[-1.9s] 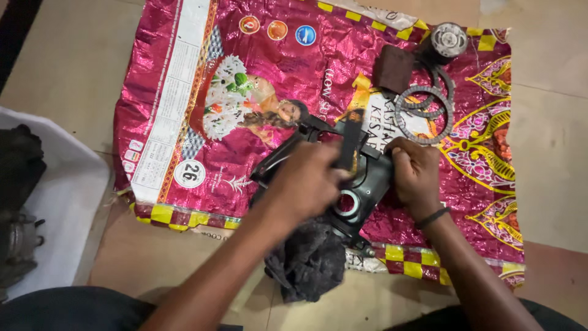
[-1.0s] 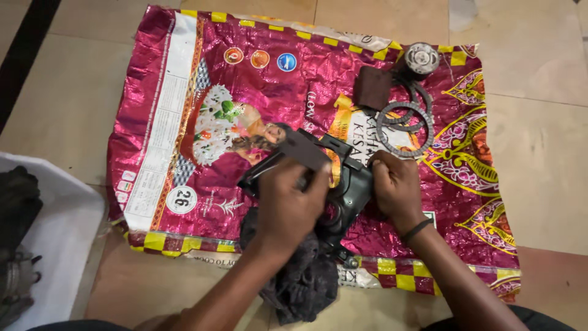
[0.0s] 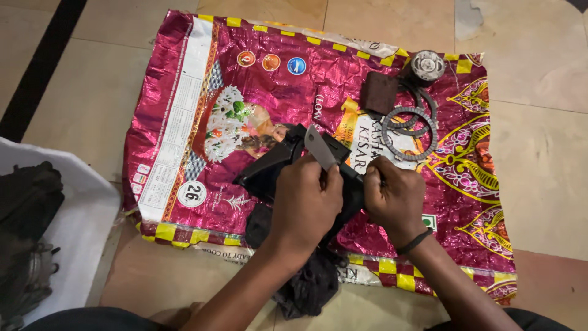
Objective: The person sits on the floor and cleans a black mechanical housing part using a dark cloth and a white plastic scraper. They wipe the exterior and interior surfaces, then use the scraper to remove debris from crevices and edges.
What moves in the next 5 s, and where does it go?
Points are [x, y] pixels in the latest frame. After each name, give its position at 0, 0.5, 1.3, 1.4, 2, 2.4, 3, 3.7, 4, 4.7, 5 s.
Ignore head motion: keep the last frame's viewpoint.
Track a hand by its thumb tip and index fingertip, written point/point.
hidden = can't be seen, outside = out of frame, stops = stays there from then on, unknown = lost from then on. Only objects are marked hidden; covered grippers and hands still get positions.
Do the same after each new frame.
black mechanical housing: [312, 184] [304, 179] [321, 190] [324, 190] [328, 190] [328, 192] [329, 190] [332, 188] [336, 186] stops
flat pale scraper blade: [322, 153] [327, 150] [249, 123] [227, 119] [278, 139] [271, 134] [274, 137] [268, 139] [276, 138] [278, 134] [281, 135]
left hand: [336, 170]/[332, 177] [338, 163]/[334, 170] [273, 129]/[274, 135] [251, 120]/[253, 125] [293, 144]/[293, 140] [284, 139]/[287, 140] [290, 142]/[291, 145] [276, 133]/[279, 136] [282, 149]/[273, 149] [287, 157]/[289, 149] [285, 160]/[282, 147]
right hand: [372, 168]/[368, 171] [371, 168]/[366, 172] [377, 166]/[373, 174] [380, 166]/[375, 172] stops

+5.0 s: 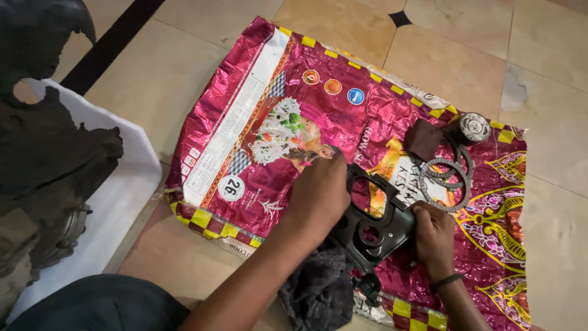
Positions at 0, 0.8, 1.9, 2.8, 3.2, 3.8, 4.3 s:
black mechanical housing: [370, 221] [373, 219] [384, 219] [389, 215] [393, 218] [393, 225] [391, 230]
flat pale scraper blade: [338, 157] [348, 164] [343, 166] [350, 146] [351, 148] [352, 151] hidden
left hand: [336, 182]/[336, 169] [338, 168]/[337, 166] [341, 171]/[337, 175] [342, 152]/[346, 154] [342, 180]/[335, 181] [348, 156]/[342, 165] [333, 185]/[332, 183]

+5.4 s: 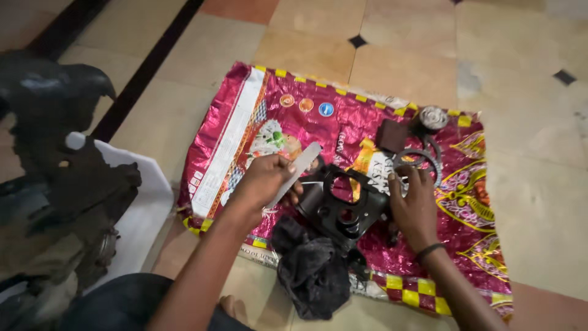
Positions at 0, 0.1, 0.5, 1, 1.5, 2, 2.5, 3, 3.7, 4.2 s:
black mechanical housing: [342, 205] [342, 205] [342, 205] [342, 205] [342, 205] [342, 205] [342, 205] [342, 205] [359, 192] [367, 193]
flat pale scraper blade: [295, 173] [295, 176] [299, 179] [366, 207] [349, 210] [260, 168] hidden hidden [257, 207] [257, 207]
dark cloth: [312, 270] [312, 270] [314, 245] [379, 191] [359, 200] [364, 202] [320, 194] [297, 194] [294, 223] [292, 221]
left hand: [293, 168]/[297, 173] [290, 177]/[294, 182] [290, 188]/[291, 194] [367, 213]/[358, 212] [351, 213]/[346, 214] [257, 177]/[250, 178] [302, 161]/[302, 163] [317, 131]/[313, 124] [314, 190]/[325, 175] [323, 161]/[327, 156]
right hand: [391, 174]/[398, 169] [375, 195]/[387, 184] [332, 259]/[319, 238] [381, 190]/[385, 176] [383, 193]/[367, 186] [414, 170]/[395, 177] [346, 212]/[341, 190] [319, 251]/[319, 223] [318, 220]/[359, 157] [318, 221]/[356, 159]

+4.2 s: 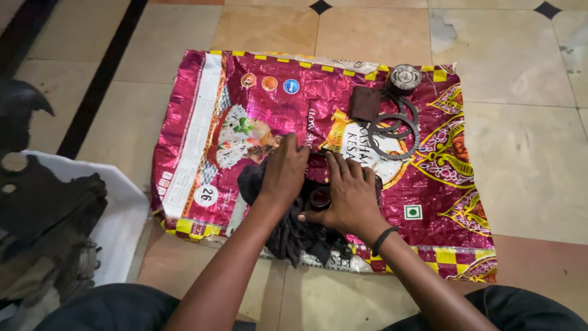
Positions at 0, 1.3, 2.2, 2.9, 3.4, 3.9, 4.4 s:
black mechanical housing: [319, 188] [325, 184] [312, 189] [307, 201] [306, 210] [291, 201] [273, 214]
left hand: [300, 158]/[303, 153] [291, 176]/[295, 169] [290, 171]/[291, 166] [294, 184]/[295, 177] [300, 200]/[317, 181] [302, 207]/[297, 189] [305, 201]/[322, 185]

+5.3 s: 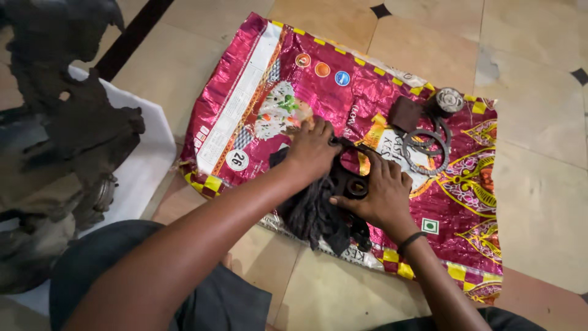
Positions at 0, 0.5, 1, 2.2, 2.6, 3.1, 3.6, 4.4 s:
black mechanical housing: [348, 178] [353, 179] [346, 176] [356, 180] [364, 189] [366, 190] [366, 193] [374, 206]
dark cloth: [311, 204] [312, 204] [303, 198] [317, 211] [296, 183] [318, 214] [312, 215] [321, 224]
left hand: [331, 154]/[334, 149] [323, 177]/[329, 167] [287, 136]/[299, 127] [331, 191]/[331, 186] [285, 91]/[284, 78] [329, 175]/[342, 170] [334, 171]/[338, 169] [374, 204]/[384, 194]
right hand: [331, 203]/[365, 149] [336, 200]/[373, 146] [335, 201]/[374, 150] [339, 205]/[378, 149] [374, 230]/[391, 153] [363, 208]/[414, 152] [366, 209]/[412, 155] [365, 217]/[402, 159]

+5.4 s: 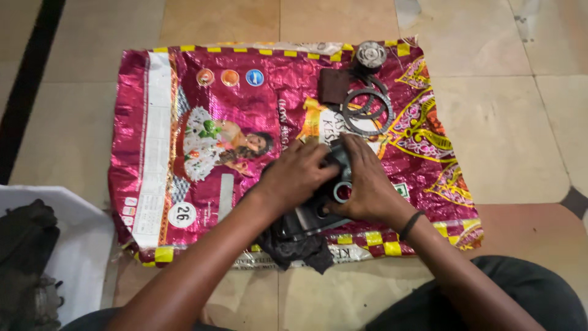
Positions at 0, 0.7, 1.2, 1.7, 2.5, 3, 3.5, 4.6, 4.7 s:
black mechanical housing: [326, 193] [323, 194] [319, 197] [318, 196] [313, 192] stops
dark cloth: [289, 237] [279, 232] [275, 237] [275, 237] [265, 225] [258, 214] [262, 215] [267, 223] [268, 223]
left hand: [319, 174]/[329, 167] [308, 172]/[324, 158] [307, 180]/[321, 152] [302, 175]/[323, 147] [302, 145]/[299, 141] [294, 135]/[290, 134] [290, 147]/[289, 141] [304, 143]/[302, 136] [304, 145]/[302, 137]
right hand: [327, 208]/[346, 134] [325, 204]/[343, 134] [322, 205]/[341, 135] [321, 205]/[341, 136] [322, 203]/[341, 138] [320, 203]/[338, 142] [319, 203]/[334, 142] stops

